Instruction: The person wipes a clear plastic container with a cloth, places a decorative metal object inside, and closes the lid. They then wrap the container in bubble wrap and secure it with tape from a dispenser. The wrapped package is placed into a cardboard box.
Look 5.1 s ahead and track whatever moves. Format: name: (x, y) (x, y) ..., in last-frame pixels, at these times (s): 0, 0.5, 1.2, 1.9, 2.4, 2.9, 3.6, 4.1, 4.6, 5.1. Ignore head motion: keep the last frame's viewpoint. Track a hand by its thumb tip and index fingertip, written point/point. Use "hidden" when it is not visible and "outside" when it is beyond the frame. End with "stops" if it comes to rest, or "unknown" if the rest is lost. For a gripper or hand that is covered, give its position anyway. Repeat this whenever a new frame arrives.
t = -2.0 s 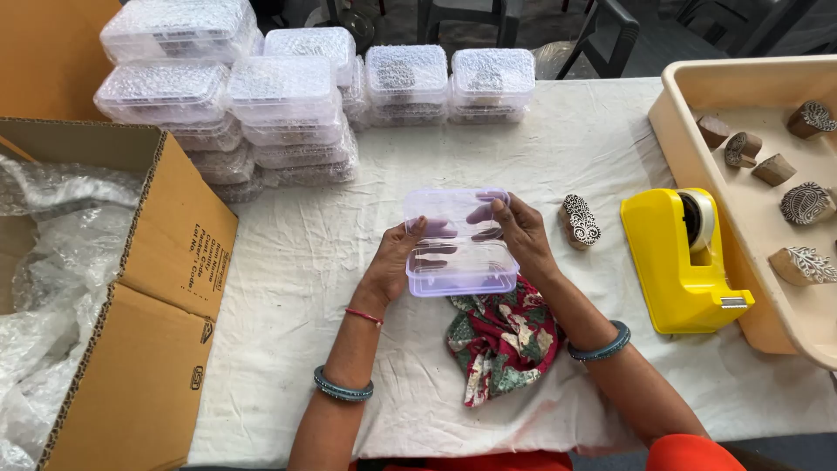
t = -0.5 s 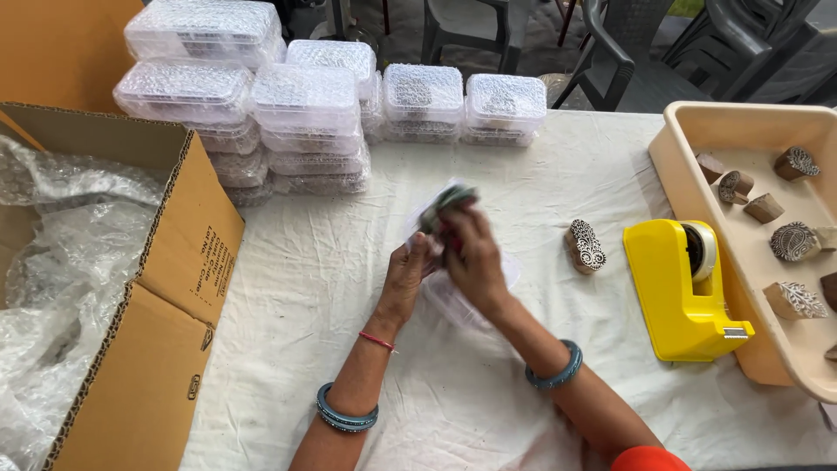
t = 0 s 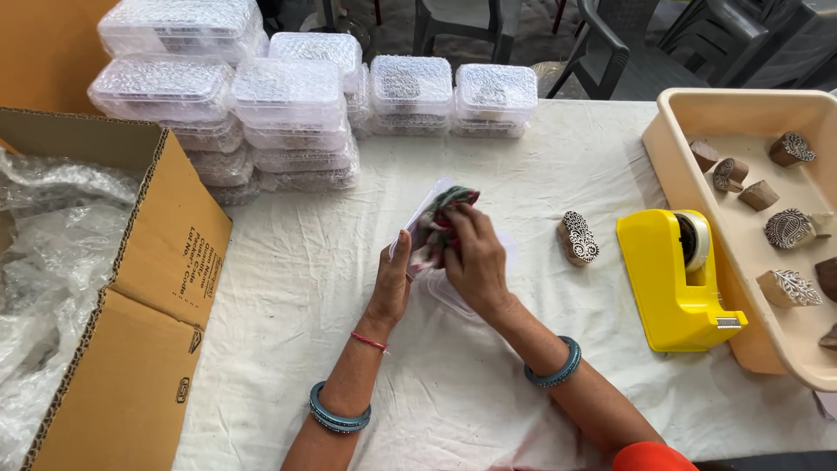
clear plastic container with hinged lid: (445, 266) (461, 240) (428, 220) (432, 233) (443, 231) (442, 231) (436, 222) (404, 230) (417, 230) (421, 230)
red and green floral cloth: (439, 222) (426, 248) (425, 262) (425, 285) (428, 272) (432, 279) (475, 267) (442, 229) (434, 258) (416, 282)
left hand: (403, 232)/(433, 224) (403, 233)/(439, 228) (401, 226)/(419, 210) (391, 227)/(407, 214) (414, 230)/(432, 239) (415, 227)/(431, 256) (413, 229)/(426, 226) (374, 219)/(405, 228) (383, 222)/(413, 227) (383, 220)/(413, 227)
right hand: (455, 245)/(452, 209) (440, 257)/(429, 229) (441, 268)/(427, 245) (418, 332)/(411, 285) (421, 310)/(420, 284) (422, 295)/(420, 277) (445, 287)/(442, 276) (443, 239)/(441, 228) (438, 256)/(450, 222) (424, 307)/(411, 289)

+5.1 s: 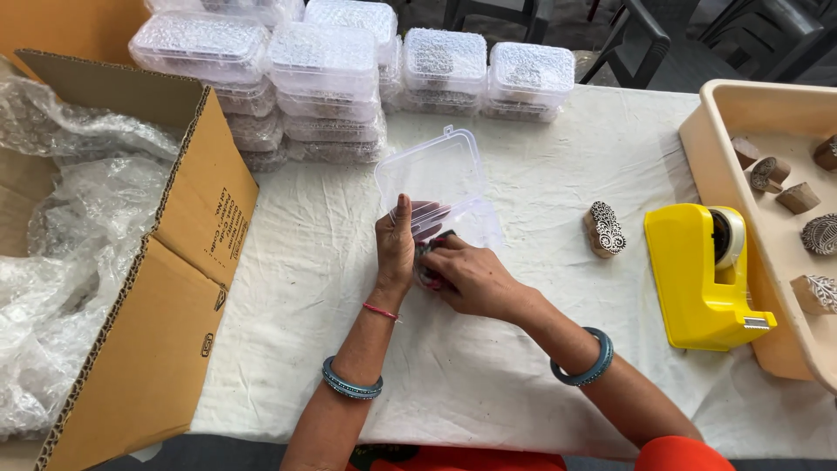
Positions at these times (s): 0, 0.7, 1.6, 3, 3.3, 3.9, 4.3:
clear plastic container with hinged lid: (441, 209) (463, 220) (442, 218) (438, 189) (432, 173) (429, 185) (473, 226)
red and green floral cloth: (433, 262) (498, 235) (490, 223) (472, 237) (494, 239) (445, 280) (531, 238)
left hand: (402, 196)/(432, 206) (414, 200)/(439, 212) (401, 195)/(415, 200) (413, 202)/(410, 178) (405, 201)/(400, 172) (397, 199)/(400, 180) (431, 202)/(452, 208)
right hand: (439, 287)/(427, 268) (513, 210)/(500, 195) (505, 205)/(497, 203) (444, 267)/(437, 245) (477, 257)/(471, 241) (458, 289)/(457, 279) (551, 218)/(549, 203)

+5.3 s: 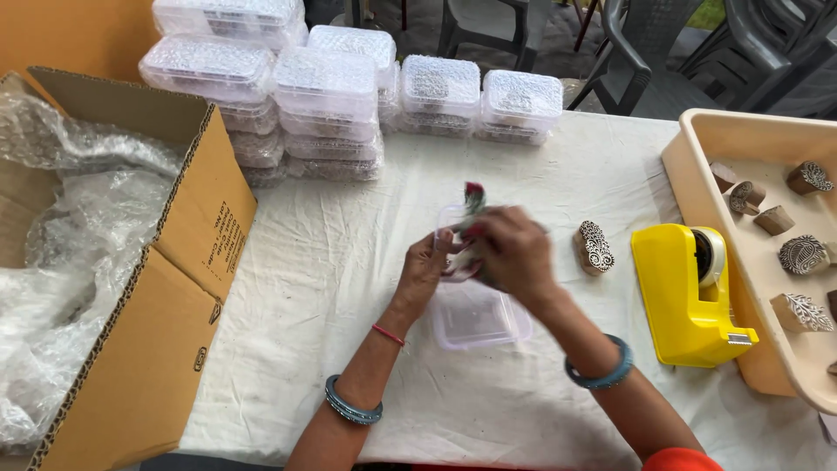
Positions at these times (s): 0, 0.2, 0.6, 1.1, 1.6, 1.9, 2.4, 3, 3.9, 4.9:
clear plastic container with hinged lid: (477, 290) (466, 290) (465, 292) (459, 278) (460, 264) (483, 258) (498, 223) (503, 212) stops
red and green floral cloth: (468, 235) (452, 238) (454, 243) (484, 242) (564, 317) (593, 329) stops
oblong carved printing block with white swirls: (594, 247) (594, 247) (594, 247) (594, 247) (594, 247) (594, 247) (594, 247) (600, 243) (512, 225) (487, 233)
left hand: (447, 232)/(467, 237) (433, 232)/(457, 237) (436, 231)/(457, 239) (425, 226)/(449, 232) (404, 216)/(438, 223) (439, 203)/(467, 211) (448, 214)/(438, 194) (492, 268)/(471, 205) (498, 275)/(467, 194) (498, 276)/(473, 200)
right hand: (475, 238)/(477, 222) (458, 244)/(456, 225) (462, 246)/(455, 223) (492, 252)/(490, 238) (578, 310)/(574, 296) (547, 318)/(543, 270) (509, 267)/(511, 262) (589, 242)/(598, 222) (510, 242)/(522, 209) (499, 250)/(505, 236)

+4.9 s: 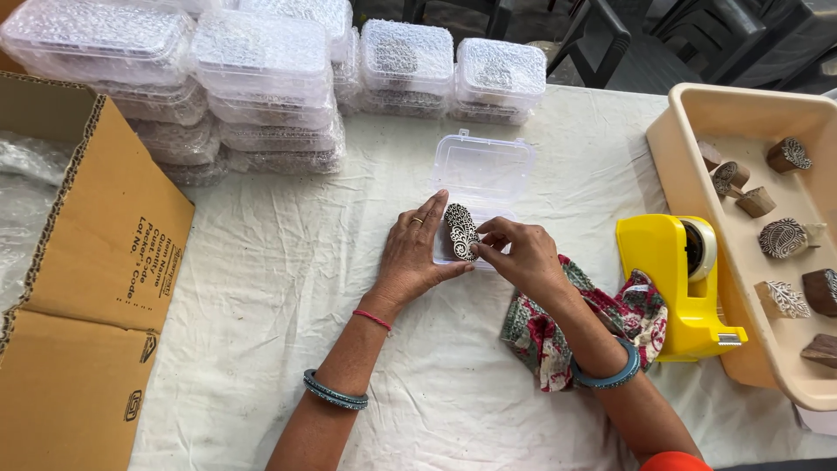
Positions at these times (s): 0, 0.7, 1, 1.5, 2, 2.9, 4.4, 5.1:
clear plastic container with hinged lid: (480, 207) (480, 207) (480, 207) (480, 207) (480, 207) (477, 228) stops
left hand: (474, 277)/(443, 193) (470, 273)/(448, 204) (460, 276)/(442, 215) (467, 272)/(458, 209) (461, 267)/(445, 200) (455, 285)/(427, 182) (456, 271)/(446, 211) (448, 271)/(443, 216)
right hand: (474, 249)/(480, 232) (536, 228)/(538, 223) (482, 259)/(491, 236) (460, 248)/(483, 223) (455, 244)/(481, 232) (510, 232)/(506, 218) (496, 257)/(505, 208) (495, 276)/(501, 214)

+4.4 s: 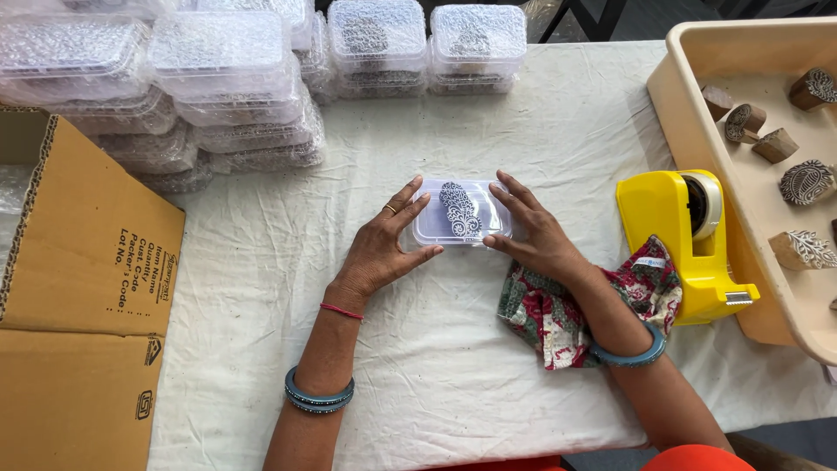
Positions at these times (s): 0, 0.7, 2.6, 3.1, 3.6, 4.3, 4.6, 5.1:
clear plastic container with hinged lid: (462, 213) (461, 213) (458, 216) (458, 216) (458, 216) (449, 215) (449, 217) (446, 190)
red and green floral cloth: (582, 309) (582, 309) (582, 309) (582, 309) (565, 285) (508, 221) (506, 224) (529, 215)
left hand: (444, 257)/(429, 196) (438, 257)/(428, 201) outside/(586, 454) (439, 269)/(409, 160) (447, 269)/(414, 161) (446, 261)/(403, 158) (447, 259)/(405, 160) (449, 233)/(399, 167)
right hand: (487, 238)/(493, 185) (489, 257)/(489, 192) (482, 258)/(487, 194) (518, 299)/(523, 224) (588, 262)/(588, 252) (462, 186)/(469, 174) (475, 175)/(481, 174) (597, 155)/(588, 157)

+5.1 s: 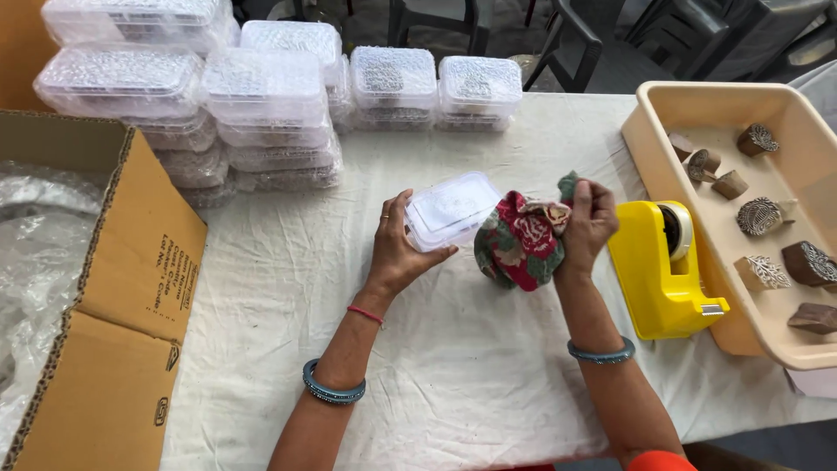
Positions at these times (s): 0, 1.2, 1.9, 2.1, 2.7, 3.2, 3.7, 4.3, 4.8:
clear plastic container with hinged lid: (452, 212) (483, 231) (493, 271) (476, 248) (478, 248) (449, 213) (436, 206) (422, 203) (442, 219)
red and green floral cloth: (523, 238) (501, 291) (489, 315) (484, 309) (489, 302) (485, 298) (487, 287) (476, 304) (627, 351)
oblong carved printing block with white swirls: hidden (478, 212) (496, 257) (475, 231) (464, 237) (432, 212) (424, 206) (407, 204) (428, 215)
left hand: (455, 251)/(410, 190) (456, 247)/(429, 208) (471, 267)/(463, 224) (457, 250)/(444, 214) (431, 222)/(429, 224) (421, 225)/(406, 222) (414, 224)/(398, 225) (396, 217)/(381, 213) (411, 218)/(401, 210)
right hand: (583, 184)/(575, 186) (525, 227)/(518, 207) (523, 217)/(498, 214) (516, 226)/(500, 211) (523, 223)/(510, 216) (486, 246)/(484, 214) (459, 273)/(450, 254) (461, 343)/(455, 284) (640, 359)/(639, 325)

